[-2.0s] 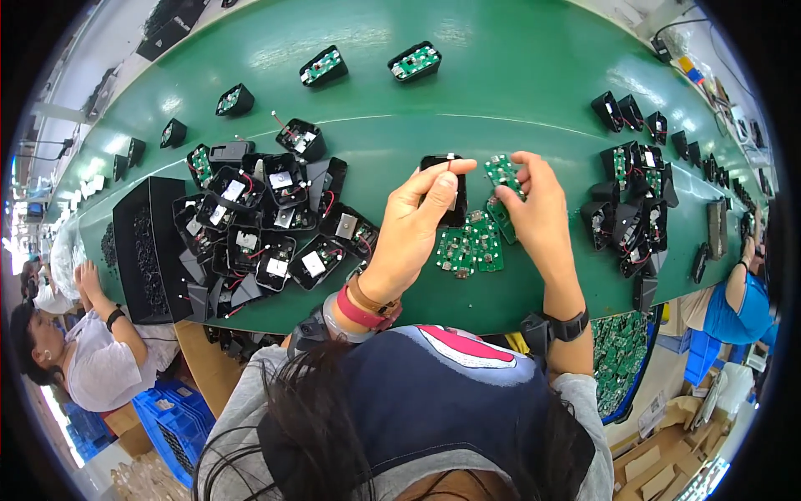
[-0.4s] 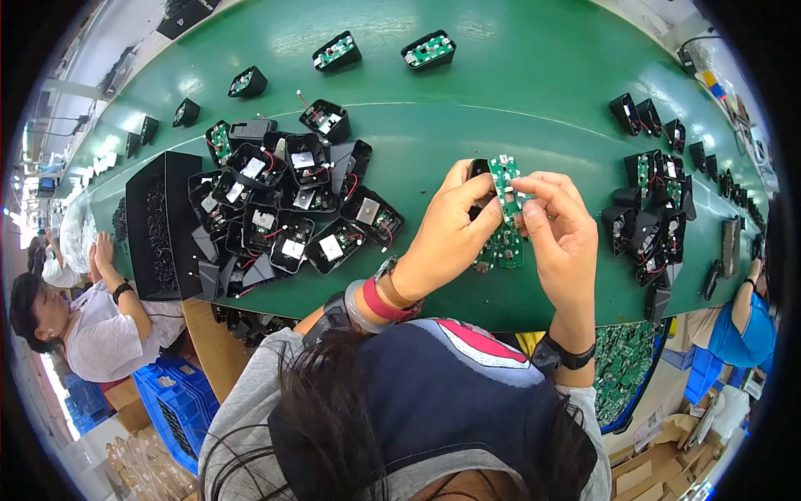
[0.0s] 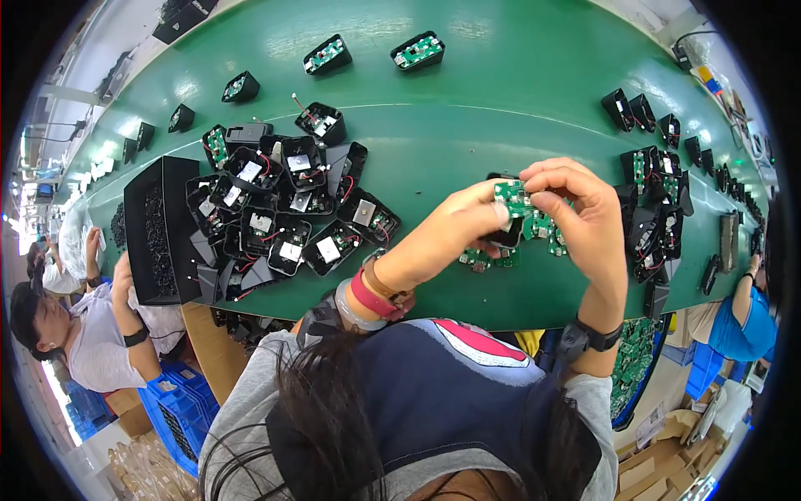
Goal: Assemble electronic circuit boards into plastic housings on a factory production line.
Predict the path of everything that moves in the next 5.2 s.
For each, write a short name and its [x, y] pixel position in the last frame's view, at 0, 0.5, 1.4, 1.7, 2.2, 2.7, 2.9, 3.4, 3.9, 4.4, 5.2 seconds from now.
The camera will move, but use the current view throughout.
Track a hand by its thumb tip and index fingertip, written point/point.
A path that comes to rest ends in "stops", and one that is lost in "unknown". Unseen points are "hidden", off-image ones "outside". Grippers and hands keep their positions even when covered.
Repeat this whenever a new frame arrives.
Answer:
black plastic housing: [503, 214] [499, 201] [482, 190] [479, 190] [484, 191] [492, 190] [489, 188] [497, 197] [499, 201] stops
green circuit board: [513, 198] [495, 195] [489, 187] [488, 188] [492, 191] [500, 192] [498, 196] [496, 193] [501, 197] [500, 199] [492, 199]
left hand: [506, 208]/[520, 195] [498, 193]/[506, 163] [495, 211]/[494, 164] [496, 209]/[494, 164] [496, 216]/[500, 170] [504, 216]/[510, 164] [505, 215]/[493, 144] [495, 218]/[478, 130] [501, 214]/[501, 155] [504, 215]/[507, 163] [498, 214]/[500, 165]
right hand: [538, 199]/[531, 187] [510, 170]/[514, 164] [511, 200]/[526, 162] [510, 202]/[520, 164] [517, 204]/[523, 157] [515, 203]/[521, 162] [507, 204]/[510, 173] [508, 178]/[509, 151] [515, 188]/[514, 168] [510, 187]/[511, 160] [498, 188]/[502, 160]

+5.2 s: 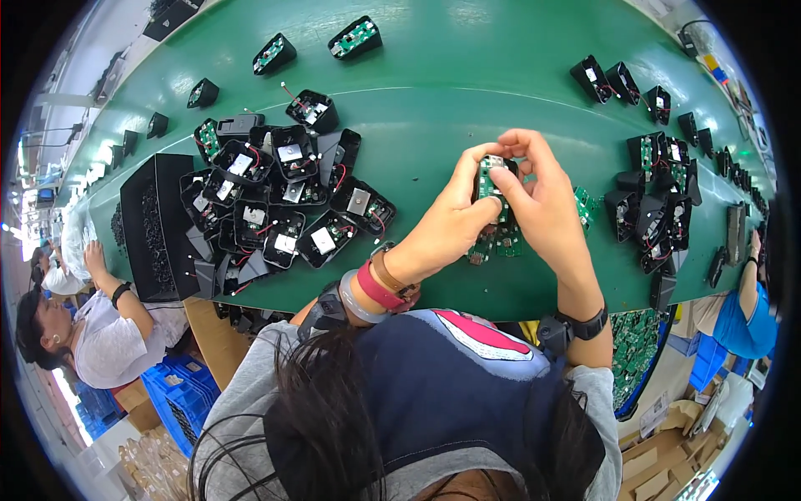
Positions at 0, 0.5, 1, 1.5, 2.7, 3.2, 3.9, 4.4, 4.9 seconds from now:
black plastic housing: [496, 192] [496, 190] [492, 184] [495, 184] [449, 33] stops
green circuit board: [492, 187] [499, 186] [491, 182] [494, 180] [441, 30] stops
black plastic housing: [591, 79] [591, 79] [591, 79] [591, 79] [509, 168] [450, 171] [454, 180] [463, 199] [473, 202]
green circuit board: hidden hidden hidden hidden [473, 246] [480, 229] [511, 195] [513, 168] [500, 179]
left hand: [498, 201]/[501, 150] [505, 196]/[503, 151] [489, 186]/[504, 144] [498, 190]/[509, 143] [454, 136]/[502, 142] [440, 144]/[448, 128] [462, 151]/[469, 143] [491, 178]/[491, 155] [500, 195]/[497, 156]
right hand: [499, 174]/[503, 145] [515, 181]/[508, 156] [510, 195]/[510, 155] [504, 193]/[498, 158] [556, 170]/[521, 124] [487, 264]/[480, 224] [513, 203]/[519, 159] [539, 148]/[525, 129] [528, 157]/[516, 139]

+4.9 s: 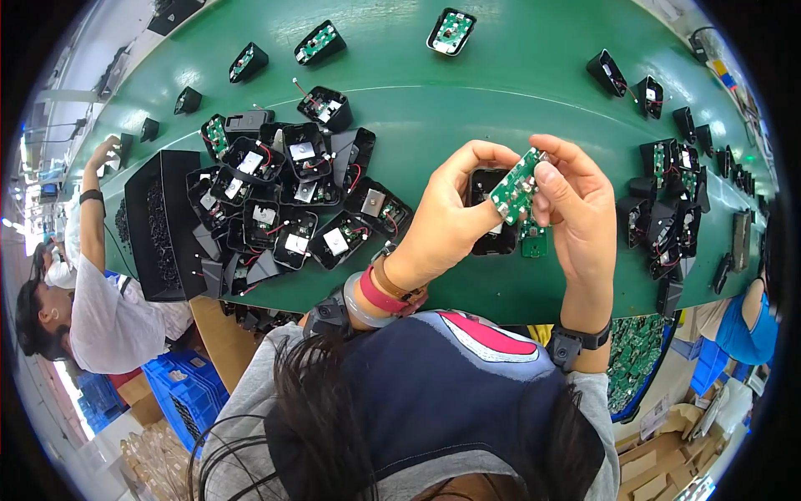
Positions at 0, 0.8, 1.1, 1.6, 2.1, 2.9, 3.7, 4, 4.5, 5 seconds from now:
black plastic housing: [493, 210] [494, 197] [496, 203] [507, 215] [500, 204] [495, 197] [494, 202] [498, 202] [507, 214] [529, 201]
green circuit board: [518, 185] [507, 181] [507, 188] [520, 206] [506, 193] [512, 192] [513, 199] [512, 198] [524, 203] [554, 193]
left hand: [516, 201]/[513, 160] [453, 147]/[486, 134] [449, 137]/[489, 139] [512, 213]/[521, 158] [506, 211]/[514, 155] [517, 222]/[523, 148] [512, 227]/[528, 163] [509, 227]/[524, 158] [508, 230]/[497, 117] [536, 201]/[518, 154]
right hand: [546, 163]/[533, 144] [539, 185]/[532, 193] [543, 181]/[532, 173] [533, 182]/[517, 160] [524, 192]/[520, 174] [532, 199]/[542, 161] [532, 211]/[541, 177] [529, 212]/[529, 176] [528, 218]/[526, 164] [568, 180]/[569, 168]

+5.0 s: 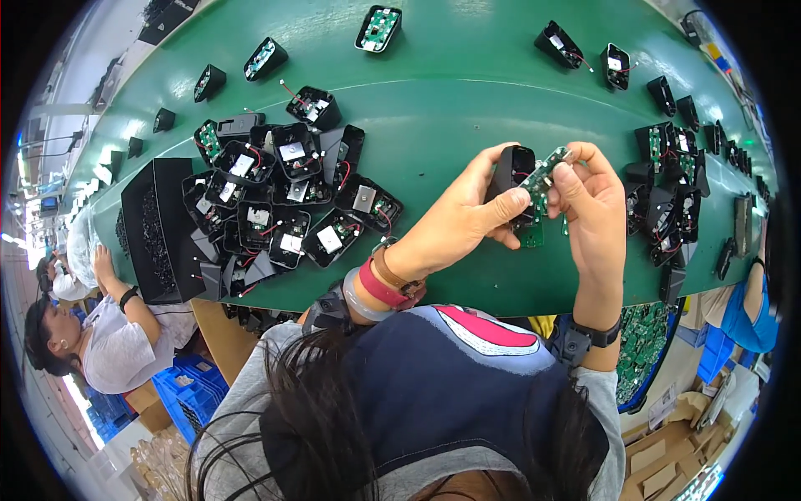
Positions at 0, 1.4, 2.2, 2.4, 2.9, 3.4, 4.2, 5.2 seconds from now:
black plastic housing: [516, 188] [497, 179] [406, 21] [421, 16] stops
green circuit board: [542, 178] [496, 176] [404, 22] [421, 15] stops
black plastic housing: [558, 45] [558, 45] [558, 45] [530, 30] [625, 134] stops
black plastic housing: [615, 66] [615, 66] [615, 66] [615, 66] [615, 66] [527, 44] [376, 145] [376, 145]
black plastic housing: [661, 95] [661, 95] [661, 95] [661, 95] [661, 95] [661, 95] [641, 84] [472, 191]
left hand: [527, 188]/[509, 142] [490, 181]/[507, 144] [492, 176]/[491, 141] [511, 185]/[525, 175] [498, 189]/[515, 177] [516, 206]/[531, 193] [520, 211]/[535, 201] [482, 168]/[470, 140]
right hand: [559, 166]/[560, 154] [499, 188]/[511, 133] [460, 36]/[423, 14] [531, 51]/[524, 8] [618, 141]/[622, 91] [526, 69]/[524, 23] [635, 89]/[645, 63] [577, 216]/[591, 187]

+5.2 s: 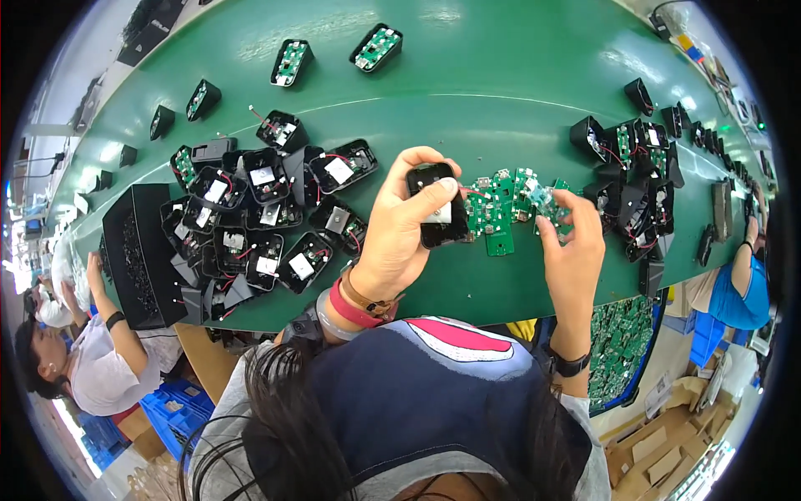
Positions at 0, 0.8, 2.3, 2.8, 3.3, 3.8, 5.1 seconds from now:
black plastic housing: [437, 204] [418, 195] [442, 215] [440, 206] [474, 201] [469, 210] [470, 212]
green circuit board: [541, 200] [480, 148] [471, 192] [464, 184] [501, 191] [475, 199] [481, 209]
left hand: [446, 181]/[434, 154] [435, 174]/[417, 154] [447, 173]/[445, 170] [398, 154]/[432, 143] [471, 189]/[477, 162] [500, 230]/[492, 157] [482, 239]/[487, 174]
right hand: [547, 220]/[559, 190] [488, 159]/[480, 127] [472, 204]/[463, 169] [482, 195]/[467, 180] [521, 182]/[513, 169] [503, 199]/[502, 189] [498, 219]/[499, 171]

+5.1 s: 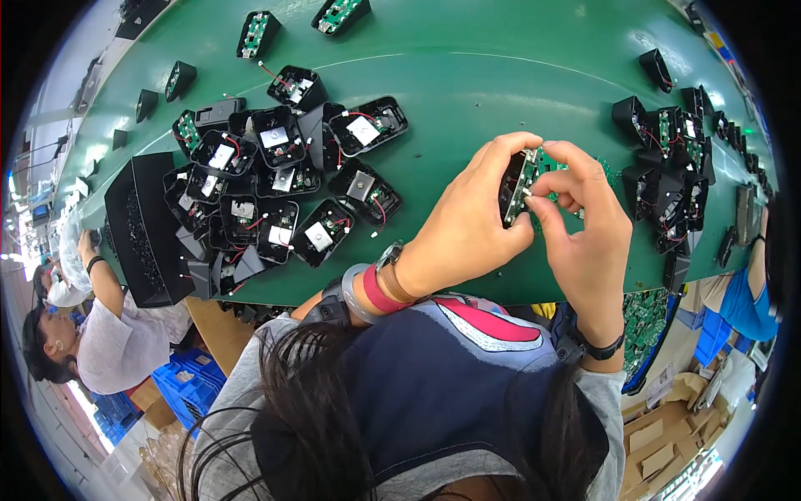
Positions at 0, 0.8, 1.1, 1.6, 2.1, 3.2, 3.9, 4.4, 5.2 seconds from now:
black plastic housing: [516, 188] [518, 195] [521, 200] [521, 191] [517, 181] [514, 171] [423, 11] outside [404, 3]
green circuit board: [524, 184] [527, 195] [527, 200] [526, 190] [527, 194] [509, 163] [423, 15] [415, 11] [402, 4]
black plastic housing: [656, 69] [656, 69] [656, 69] [656, 69] [656, 69] [656, 69] [656, 69] [642, 50] [475, 178]
left hand: [521, 216]/[532, 146] [527, 229]/[540, 163] [523, 225]/[537, 164] [529, 221]/[544, 159] [532, 215]/[521, 141] [510, 182]/[518, 127] [505, 169]/[488, 111] [522, 171]/[534, 155] [477, 142]/[505, 124]
right hand: [541, 197]/[550, 145] [544, 213]/[558, 158] [545, 210]/[547, 165] [536, 203]/[542, 157] [539, 187]/[546, 168] [521, 188]/[528, 133] [449, 11]/outside [641, 77]/[641, 37] [436, 13]/outside

